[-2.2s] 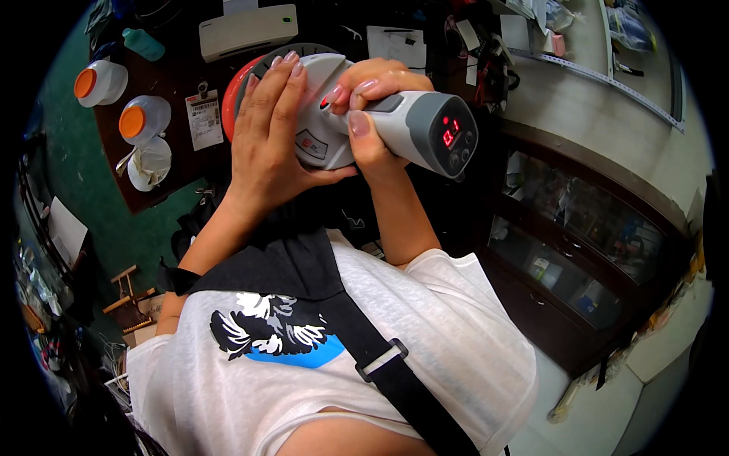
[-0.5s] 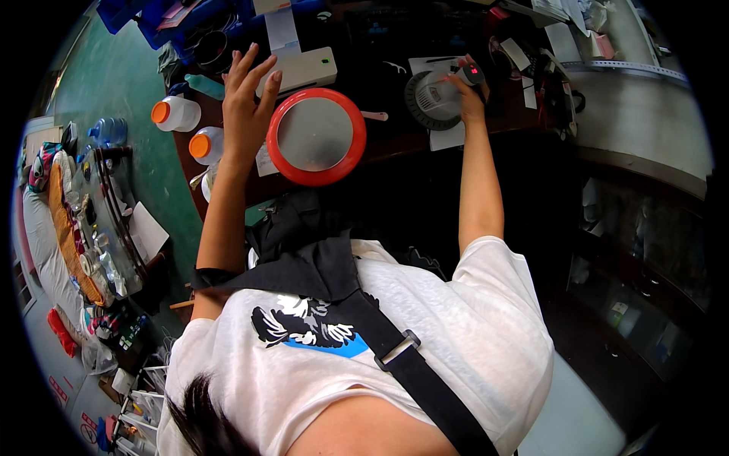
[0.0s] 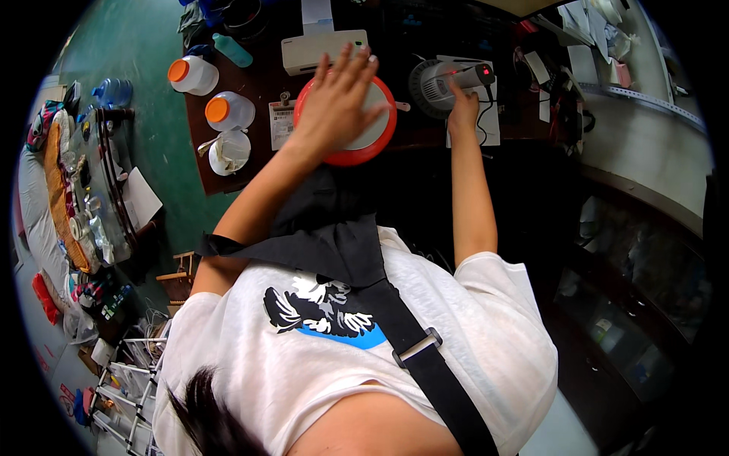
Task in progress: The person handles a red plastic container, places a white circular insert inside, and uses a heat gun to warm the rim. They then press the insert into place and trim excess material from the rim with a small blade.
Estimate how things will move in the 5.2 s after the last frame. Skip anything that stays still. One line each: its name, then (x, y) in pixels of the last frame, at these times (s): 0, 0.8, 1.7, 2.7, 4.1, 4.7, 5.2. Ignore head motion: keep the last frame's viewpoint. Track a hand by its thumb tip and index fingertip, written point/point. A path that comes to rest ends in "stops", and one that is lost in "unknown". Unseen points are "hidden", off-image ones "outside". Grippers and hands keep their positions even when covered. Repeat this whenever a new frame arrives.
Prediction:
red plastic container: (345, 123) (350, 117) (350, 117) (355, 117) stops
silver screw lid: (359, 116) (329, 115) (324, 121) (330, 123) (327, 127) (345, 113) (417, 109)
left hand: (379, 101)/(371, 61) (317, 106)/(314, 82) (324, 105)/(321, 80) (328, 104)/(324, 80) (328, 105)/(323, 80) (329, 106)/(321, 80) (357, 141)/(353, 96)
right hand: (449, 80)/(463, 76) (328, 137)/(356, 63) (366, 136)/(320, 90) (389, 129)/(316, 114) (391, 126)/(314, 115) (413, 113)/(332, 99) (429, 140)/(474, 46)

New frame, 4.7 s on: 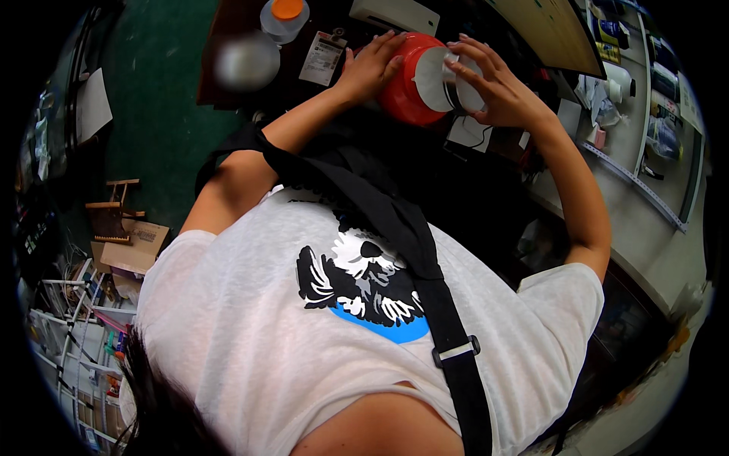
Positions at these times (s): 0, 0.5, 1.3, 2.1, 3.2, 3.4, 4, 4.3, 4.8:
silver screw lid: (466, 82) (510, 108) (491, 117) (478, 122) (485, 133) (490, 137) (488, 119) stops
left hand: (402, 61)/(402, 36) (417, 104)/(437, 66) (416, 111)/(434, 27) (417, 78)/(402, 33) (449, 99)/(472, 71) (465, 80)/(491, 45) (434, 81)/(445, 30) (415, 78)/(427, 36) (415, 66)/(416, 28)
right hand: (476, 105)/(443, 62) (488, 132)/(553, 89) (474, 140)/(531, 97) (469, 148)/(513, 96) (489, 157)/(509, 114) (494, 159)/(511, 117) (493, 142)/(507, 100) (492, 139)/(505, 95) (492, 139)/(511, 93)

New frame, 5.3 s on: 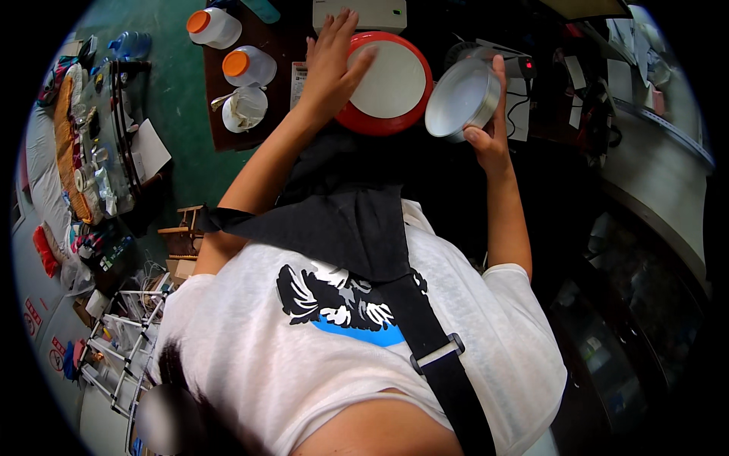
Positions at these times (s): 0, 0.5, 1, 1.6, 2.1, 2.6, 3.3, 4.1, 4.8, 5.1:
silver screw lid: (462, 99) (463, 113) (462, 118) (460, 124) (452, 120) (452, 123) (471, 100) (398, 14) (391, 22) (410, 12)
white circular foil insert: (387, 80) (387, 80) (387, 80) (387, 80) (394, 79) (413, 77) (431, 77) (447, 109) (472, 163) (455, 161)
left hand: (374, 56)/(355, 17) (405, 90)/(377, 18) (414, 91)/(414, 24) (354, 69)/(337, 40) (380, 94)/(375, 51) (396, 103)/(411, 84) (422, 105)/(426, 92) (438, 133)/(447, 123) (465, 189)/(481, 177) (416, 143)/(436, 133)
right hand: (464, 135)/(496, 58) (462, 146)/(500, 70) (459, 151)/(502, 76) (454, 158)/(500, 83) (447, 156)/(494, 76) (450, 158)/(494, 80) (489, 118)/(495, 71) outside outside outside

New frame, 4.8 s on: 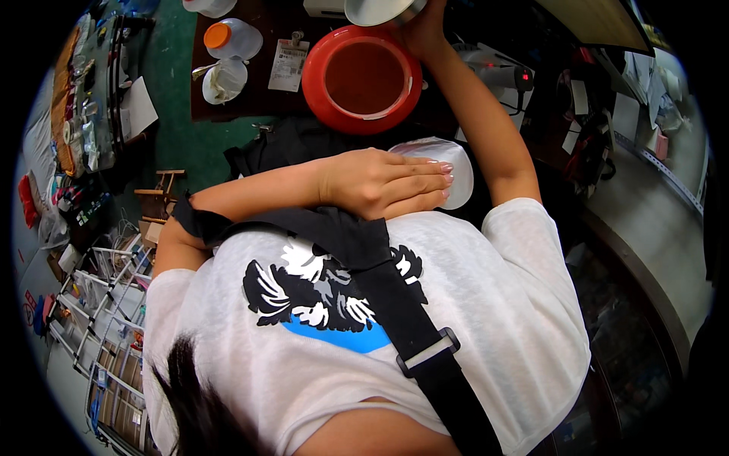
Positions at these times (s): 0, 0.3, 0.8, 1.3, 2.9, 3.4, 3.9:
silver screw lid: (384, 9) (405, 1) (413, 9) (449, 27) (426, 53) hidden hidden
white circular foil insert: (436, 171) (410, 167) (197, 89) (219, 93) hidden hidden hidden
left hand: (420, 197)/(439, 188) (368, 141)/(391, 132) (186, 97)/(172, 100) (154, 90)/(139, 87) unknown
right hand: outside outside (438, 14)/(422, 5) (458, 39)/(436, 36) (401, 142)/(397, 125) (353, 151)/(373, 136) (353, 150)/(373, 135)

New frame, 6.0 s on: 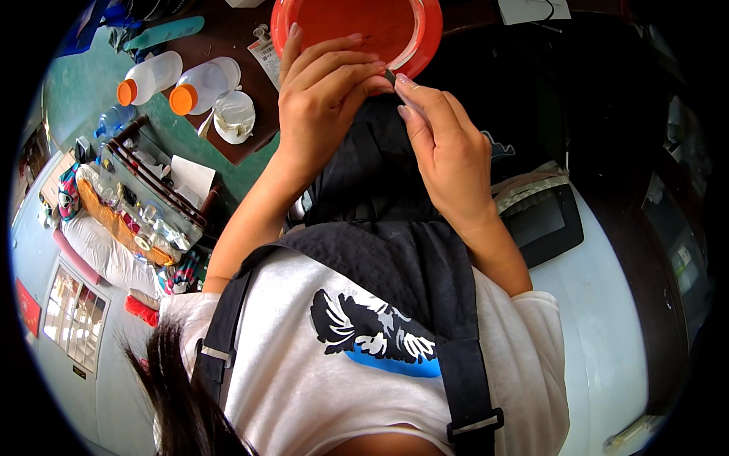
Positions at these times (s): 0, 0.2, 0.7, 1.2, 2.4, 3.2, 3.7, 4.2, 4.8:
small pink utility knife: (403, 92) (397, 86) (396, 82) (397, 83) (426, 47) (415, 51) (394, 73) (421, 46) (413, 52)
left hand: (381, 82)/(378, 68) (380, 82)/(376, 68) (380, 79)/(375, 71) (380, 79)/(375, 71) (388, 61)/(385, 58) (360, 95)/(347, 96) (362, 93)/(351, 92) (354, 94)/(352, 90) (363, 96)/(352, 95)
right hand: (406, 111)/(402, 85) (406, 112)/(400, 85) (405, 112)/(401, 84) (401, 113)/(400, 88) (431, 58)/(428, 50) (407, 57)/(419, 61) (394, 76)/(407, 81) (421, 55)/(417, 56) (416, 57)/(416, 63)

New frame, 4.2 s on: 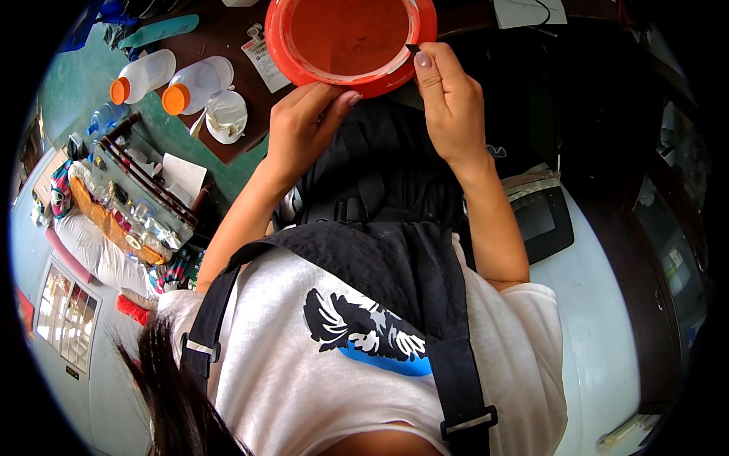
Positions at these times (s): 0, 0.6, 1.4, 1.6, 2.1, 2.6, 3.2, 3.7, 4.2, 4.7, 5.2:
small pink utility knife: (415, 50) (406, 56) (413, 51) (409, 55) (366, 100) (448, 10) outside outside outside outside outside
left hand: (346, 96)/(345, 93) (356, 99)/(345, 97) (355, 104)/(347, 99) (356, 104)/(348, 99) (348, 101)/(350, 97) (300, 111)/(314, 99) (291, 40)/(284, 5) (283, 41)/(288, 4) (282, 46)/(283, 9) (287, 39)/(286, 6) (281, 46)/(283, 6)
right hand: (415, 59)/(411, 59) (410, 61)/(409, 67) (413, 61)/(413, 61) (411, 62)/(415, 63) (381, 95)/(390, 94) (450, 16)/(451, 16) outside outside (394, 1)/outside (413, 8)/outside (408, 5)/outside

